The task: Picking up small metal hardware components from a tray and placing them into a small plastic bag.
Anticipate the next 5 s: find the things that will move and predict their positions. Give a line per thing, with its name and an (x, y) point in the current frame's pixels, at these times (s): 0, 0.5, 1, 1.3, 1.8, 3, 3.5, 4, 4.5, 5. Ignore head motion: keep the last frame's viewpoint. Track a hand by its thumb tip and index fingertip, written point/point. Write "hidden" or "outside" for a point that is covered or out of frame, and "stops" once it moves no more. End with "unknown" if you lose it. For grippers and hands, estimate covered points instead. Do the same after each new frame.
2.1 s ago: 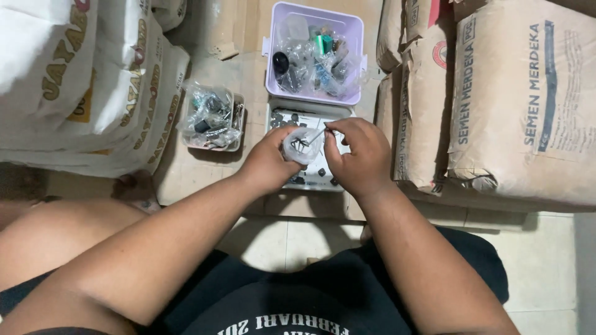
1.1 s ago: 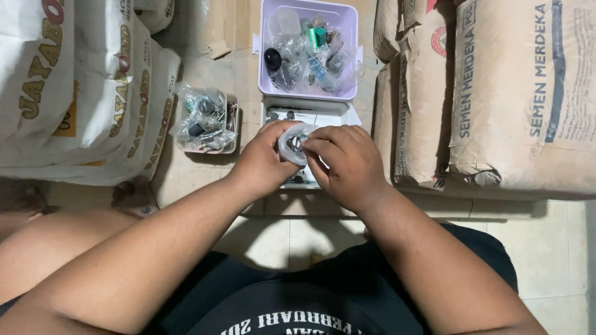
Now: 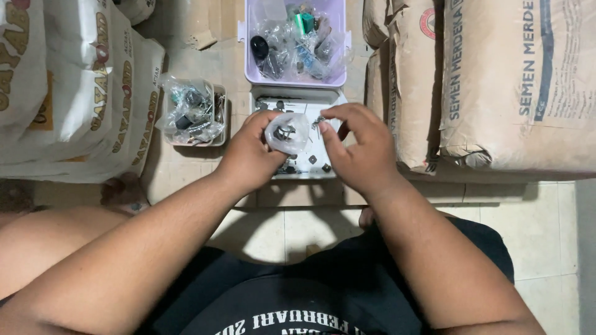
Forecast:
small clear plastic bag of nails: (287, 133) (278, 127) (276, 129) (277, 128) (276, 130) (291, 133) (294, 130) (294, 131) (301, 137) (304, 137)
metal roofing nail: hidden hidden hidden (311, 135) (341, 113) (293, 130) (293, 130) (295, 131) hidden hidden
left hand: (286, 150)/(283, 121) (286, 140)/(275, 114) (285, 145)/(276, 112) (288, 145)/(277, 112) (290, 144)/(277, 116) (299, 155)/(297, 119) (296, 152)/(298, 116) (296, 156)/(295, 117) (298, 158)/(300, 119) (298, 159)/(300, 119)
right hand: (326, 122)/(321, 115) (321, 148)/(319, 137) (320, 135)/(312, 132) (321, 133)/(316, 130) (339, 117)/(337, 101) (295, 140)/(304, 134) (293, 140)/(304, 132) (291, 150)/(294, 124) (321, 140)/(318, 134) (320, 138)/(320, 132)

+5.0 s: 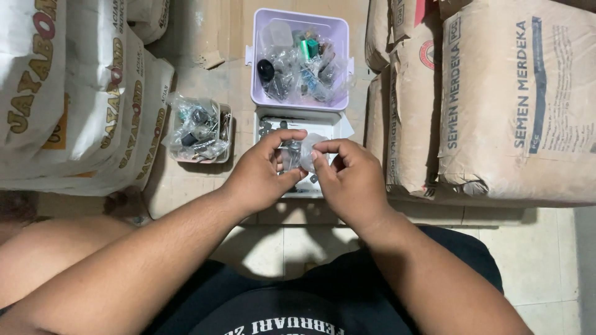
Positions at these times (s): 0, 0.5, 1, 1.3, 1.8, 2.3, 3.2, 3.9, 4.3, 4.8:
small clear plastic bag of nails: (303, 154) (296, 153) (297, 153) (294, 158) (276, 143) (271, 146) (274, 157) (273, 158) (280, 162) (276, 167)
metal roofing nail: hidden hidden hidden hidden hidden hidden hidden (316, 130) (304, 149) (290, 168)
left hand: (296, 175)/(299, 135) (296, 176)/(290, 143) (296, 172)/(289, 144) (300, 182)/(291, 145) (284, 158)/(272, 134) (279, 160)/(269, 136) (279, 171)/(272, 148) (280, 178)/(271, 148) (288, 183)/(279, 150) (297, 180)/(278, 151)
right hand: (319, 156)/(319, 150) (313, 154)/(315, 149) (301, 173)/(296, 160) (298, 169)/(291, 165) (333, 128)/(333, 117) (321, 165)/(318, 153) (328, 153)/(323, 151) (325, 122)/(328, 120) (315, 136)/(321, 136) (294, 169)/(299, 171)

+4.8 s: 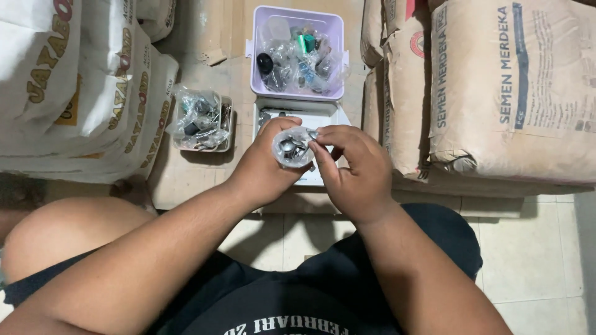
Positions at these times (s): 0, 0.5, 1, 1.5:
left hand: (314, 158)/(294, 132) (301, 161)/(296, 132) stops
right hand: (313, 139)/(317, 140) (306, 151)/(309, 151) (302, 148)/(306, 147) (297, 156)/(299, 136)

